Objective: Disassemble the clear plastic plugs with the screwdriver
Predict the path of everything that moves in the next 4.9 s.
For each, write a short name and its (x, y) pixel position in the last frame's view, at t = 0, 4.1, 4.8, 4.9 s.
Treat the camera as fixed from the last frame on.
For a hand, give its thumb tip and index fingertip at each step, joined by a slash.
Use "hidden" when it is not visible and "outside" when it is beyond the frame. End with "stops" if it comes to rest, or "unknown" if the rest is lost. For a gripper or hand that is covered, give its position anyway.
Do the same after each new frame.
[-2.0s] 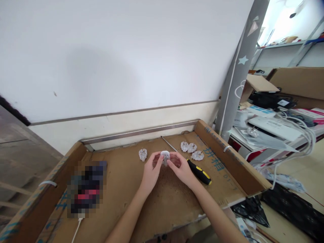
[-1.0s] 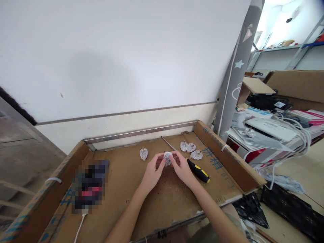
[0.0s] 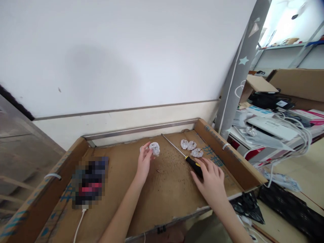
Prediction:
black and yellow screwdriver: (188, 159) hidden (202, 172) (203, 173)
clear plastic plug: (154, 149) (171, 174) stops
left hand: (153, 150)/(151, 144) (172, 172)/(172, 169) stops

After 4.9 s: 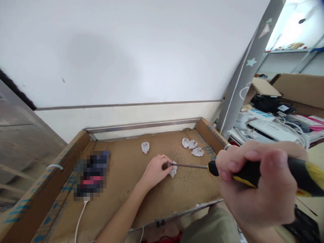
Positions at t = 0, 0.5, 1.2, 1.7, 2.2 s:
black and yellow screwdriver: (213, 168) (210, 167) (198, 148) (178, 134) (185, 128)
right hand: (267, 155)/(258, 162) (248, 157)/(244, 163) (208, 116)/(213, 130) (172, 106)/(172, 105) (180, 116)/(192, 103)

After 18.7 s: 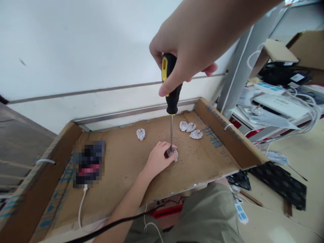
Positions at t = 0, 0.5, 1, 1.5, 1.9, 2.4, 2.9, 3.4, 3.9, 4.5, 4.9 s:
black and yellow screwdriver: hidden (194, 126) (202, 146) (184, 153) stops
clear plastic plug: (173, 154) (171, 154) (165, 146) (163, 146) (160, 145) (158, 142) (152, 135) (148, 134) stops
clear plastic plug: (183, 126) (183, 126) (183, 126) (183, 126) (183, 126) (183, 126) (183, 126) (183, 126) (183, 126) (181, 129) (175, 130)
left hand: (175, 153)/(176, 149) (175, 155)/(174, 147) (168, 147)/(165, 140) (166, 146)/(166, 140) (163, 145)/(159, 137) (160, 142)/(160, 139) (152, 134)/(150, 128) (148, 133)/(148, 128) (176, 126)/(176, 120) (182, 130)/(182, 127) (174, 129)/(175, 128)

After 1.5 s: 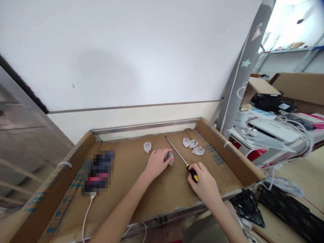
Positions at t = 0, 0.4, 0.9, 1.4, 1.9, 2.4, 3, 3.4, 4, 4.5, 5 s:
black and yellow screwdriver: (188, 167) (189, 167) (188, 167) (188, 166) (189, 166) (188, 166) (188, 165) (189, 165) (189, 166) (228, 164) (207, 150)
clear plastic plug: (170, 159) (167, 157) (165, 155) (159, 148) (156, 146) stops
clear plastic plug: (186, 142) (186, 142) (186, 142) (186, 142) (186, 142) (186, 142) (186, 145) (181, 144) (176, 162) (177, 166) (178, 166)
left hand: (172, 159)/(172, 153) (169, 157)/(166, 150) (167, 155)/(167, 152) (159, 147)/(158, 141) (156, 146)/(156, 141) (182, 140)/(182, 135) (187, 145)/(187, 143) (180, 142)/(180, 142) (177, 162)/(177, 157) (179, 167)/(179, 162) (182, 172)/(181, 162)
right hand: (192, 173)/(191, 170) (192, 174)/(190, 170) (191, 174)/(191, 167) (191, 173)/(190, 167) (191, 174)/(191, 167) (191, 173)/(190, 166) (192, 173)/(191, 166) (193, 173)/(191, 166) (195, 179)/(192, 169) (257, 179)/(242, 171) (233, 118)/(231, 127)

